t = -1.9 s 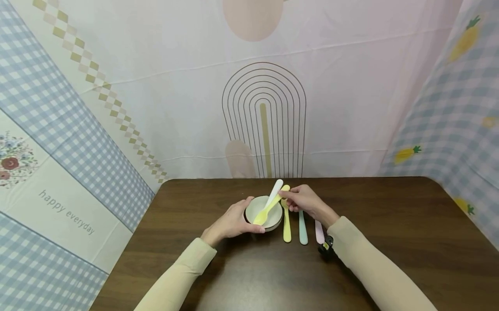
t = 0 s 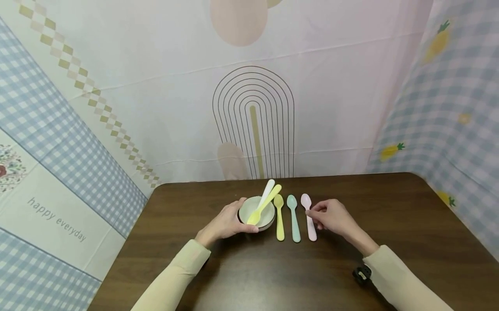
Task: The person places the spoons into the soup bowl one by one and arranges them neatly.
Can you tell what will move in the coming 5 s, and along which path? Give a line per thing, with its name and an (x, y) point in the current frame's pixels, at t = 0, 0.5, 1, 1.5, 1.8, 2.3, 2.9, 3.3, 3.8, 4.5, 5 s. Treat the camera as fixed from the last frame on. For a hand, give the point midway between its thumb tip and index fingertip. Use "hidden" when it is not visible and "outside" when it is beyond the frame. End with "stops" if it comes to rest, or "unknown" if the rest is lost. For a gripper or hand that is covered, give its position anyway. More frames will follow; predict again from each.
pink plastic spoon: (309, 218) (309, 218) (309, 218) (309, 218) (305, 215) (304, 215) (304, 214) (304, 214) (303, 214) (307, 211) (308, 207)
right hand: (309, 216) (316, 220) (317, 227) (315, 228) (315, 229) (313, 231) (312, 232) (311, 232) (311, 231) (314, 228) (315, 224)

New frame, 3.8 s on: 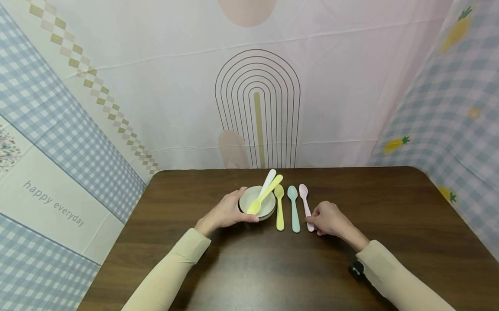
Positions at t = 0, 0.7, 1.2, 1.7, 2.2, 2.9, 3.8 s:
pink plastic spoon: (307, 207) (311, 205) (313, 201) (311, 194) (306, 194) (298, 195) (286, 202)
right hand: (311, 224) (314, 221) (315, 216) (314, 209) (310, 209) (304, 211) (296, 217)

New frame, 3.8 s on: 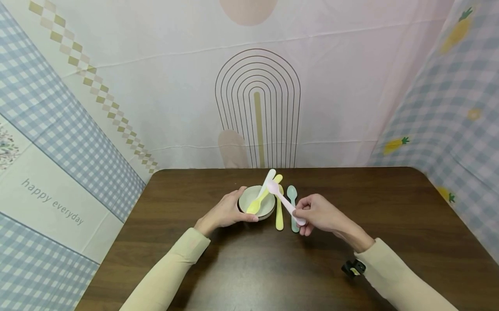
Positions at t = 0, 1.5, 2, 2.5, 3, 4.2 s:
pink plastic spoon: (285, 202) (276, 203) (274, 204) (270, 202) (269, 201) (267, 197)
right hand: (296, 217) (297, 205) (293, 203) (288, 200) (283, 198) (280, 191)

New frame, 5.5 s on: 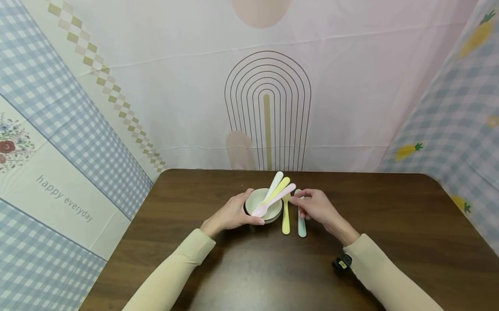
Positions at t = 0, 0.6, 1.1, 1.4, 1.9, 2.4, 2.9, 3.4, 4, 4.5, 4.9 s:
right hand: (293, 199) (297, 205) (301, 210) (302, 214) (305, 222) (305, 225) (303, 226) (303, 227) (304, 227) stops

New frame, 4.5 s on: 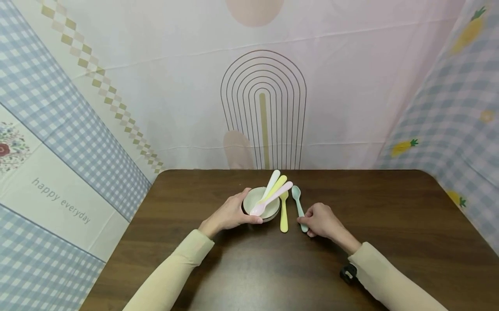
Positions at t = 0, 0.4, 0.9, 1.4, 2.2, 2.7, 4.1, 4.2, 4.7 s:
mint green plastic spoon: (300, 209) (301, 207) (305, 204) (309, 201) (304, 193) (298, 197) (281, 203) stops
right hand: (302, 224) (303, 222) (307, 217) (311, 213) (310, 206) (304, 207) (296, 211) stops

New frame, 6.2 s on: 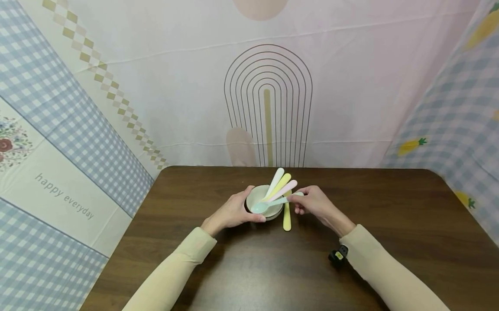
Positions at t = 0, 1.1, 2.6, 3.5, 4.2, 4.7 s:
right hand: (291, 202) (290, 195) (291, 212) (292, 221) stops

